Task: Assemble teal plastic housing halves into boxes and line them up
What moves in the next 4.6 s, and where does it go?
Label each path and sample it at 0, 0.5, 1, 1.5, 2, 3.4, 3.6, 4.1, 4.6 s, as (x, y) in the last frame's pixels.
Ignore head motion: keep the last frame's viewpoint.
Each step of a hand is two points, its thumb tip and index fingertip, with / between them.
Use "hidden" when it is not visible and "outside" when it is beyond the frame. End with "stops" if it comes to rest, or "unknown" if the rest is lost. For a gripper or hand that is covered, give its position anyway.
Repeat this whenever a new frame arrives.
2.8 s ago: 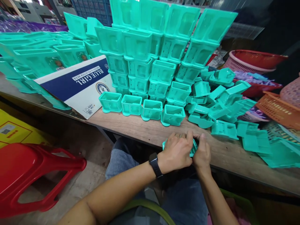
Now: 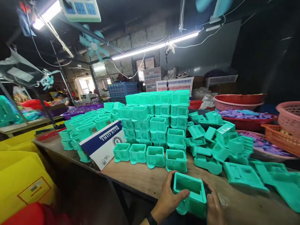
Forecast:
teal plastic box: (190, 194) (182, 190) (174, 172) (163, 146) stops
teal plastic housing half: (244, 176) (244, 176) (244, 176) (244, 176) (244, 176) (193, 182) (194, 184) (194, 188) (196, 186)
teal plastic housing half: (288, 189) (288, 189) (288, 189) (288, 189) (288, 189) (288, 189) (295, 192) (260, 210) (242, 202)
left hand: (190, 193)/(180, 174) (183, 196)/(174, 169) (169, 179)/(162, 157) (160, 150)/(152, 137) (192, 172)/(195, 165) (196, 179)/(191, 173) (196, 184)/(191, 172) (202, 199)/(191, 181) (206, 212)/(195, 165)
right hand: (207, 192)/(200, 182) (191, 199)/(194, 181) (187, 193)/(192, 174) (237, 197)/(230, 187) (265, 187)/(254, 177) (258, 196)/(250, 190) (299, 210)/(287, 203) outside (258, 203)/(249, 196)

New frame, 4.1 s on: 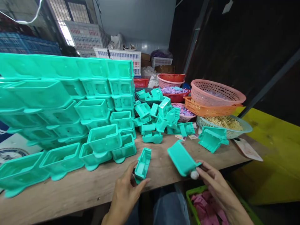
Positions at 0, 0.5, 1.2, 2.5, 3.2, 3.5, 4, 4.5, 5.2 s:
teal plastic housing half: (143, 164) (145, 162) (150, 165) (147, 177) (141, 177) (141, 179) (142, 179) stops
teal plastic housing half: (182, 158) (173, 158) (164, 165) (158, 172) (157, 174) stops
left hand: (147, 176)/(139, 163) (151, 186)/(142, 145) (162, 187)/(149, 146) (158, 198)/(145, 156) (157, 196)/(141, 156) (156, 196)/(141, 158) (157, 198)/(141, 159) (157, 201)/(141, 158) (159, 201)/(142, 159)
right hand: (196, 164)/(191, 161) (182, 157)/(177, 151) (168, 161)/(163, 148) (160, 195)/(157, 149) (154, 202)/(154, 154) (154, 202)/(155, 154) (154, 201)/(154, 152) (153, 205)/(153, 152) (152, 200)/(150, 154)

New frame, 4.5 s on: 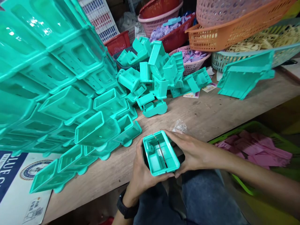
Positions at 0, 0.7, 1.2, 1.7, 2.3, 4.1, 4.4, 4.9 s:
teal plastic housing half: (155, 155) (155, 157) (155, 158) (156, 159) (157, 163) (154, 148) (154, 151) (154, 151)
teal plastic housing half: (168, 151) (168, 152) (168, 153) (169, 153) (170, 157) (161, 159) (160, 163) (160, 163)
left hand: (175, 174)/(146, 137) (177, 176)/(148, 138) (179, 179)/(148, 138) (180, 181)/(146, 138) (170, 176)/(148, 139) (164, 166)/(146, 148) (161, 173)/(145, 148) (158, 173)/(144, 150)
right hand: (172, 177)/(156, 127) (169, 176)/(152, 132) (172, 176)/(154, 134) (172, 176)/(158, 130) (173, 176)/(165, 132) (168, 146)/(159, 127) (171, 171)/(154, 133) (167, 171)/(154, 142)

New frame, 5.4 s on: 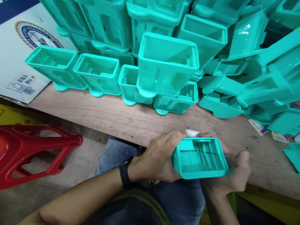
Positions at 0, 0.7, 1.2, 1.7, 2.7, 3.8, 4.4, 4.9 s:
teal plastic housing half: (199, 148) (199, 147) (205, 151) (205, 151) (204, 151) (191, 145) (191, 145) (195, 144)
teal plastic housing half: (202, 165) (202, 164) (209, 171) (210, 172) (208, 170) (205, 162) (206, 161) (196, 162)
left hand: (193, 171)/(195, 139) (192, 170)/(192, 140) (200, 178)/(196, 142) (198, 177)/(197, 143) (194, 173)/(196, 146) (192, 169)/(196, 169) (197, 172)/(196, 172) (184, 171)/(186, 126)
right hand: (244, 147)/(203, 138) (246, 149)/(204, 134) (208, 158)/(219, 168) unknown

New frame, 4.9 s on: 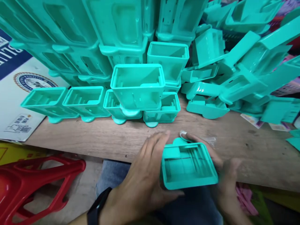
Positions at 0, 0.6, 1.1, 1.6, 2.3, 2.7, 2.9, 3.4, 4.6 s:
teal plastic housing half: (187, 154) (188, 152) (186, 148) (196, 159) (199, 174) (195, 167) (199, 152) (215, 214) (235, 171)
teal plastic housing half: (190, 174) (192, 170) (191, 169) (196, 181) (208, 176) (203, 167) (210, 176) outside (242, 191)
left hand: (183, 186)/(172, 138) (179, 172)/(174, 156) (187, 183)/(177, 142) (196, 184)/(194, 157) (204, 184)/(200, 162) (204, 181)/(198, 154) (220, 191)/(181, 140) outside/(201, 195) outside/(282, 191)
right hand: (244, 162)/(188, 138) (226, 150)/(194, 146) (245, 152)/(212, 133) (238, 160)/(192, 143) (225, 183)/(193, 145) (222, 166)/(192, 146) unknown

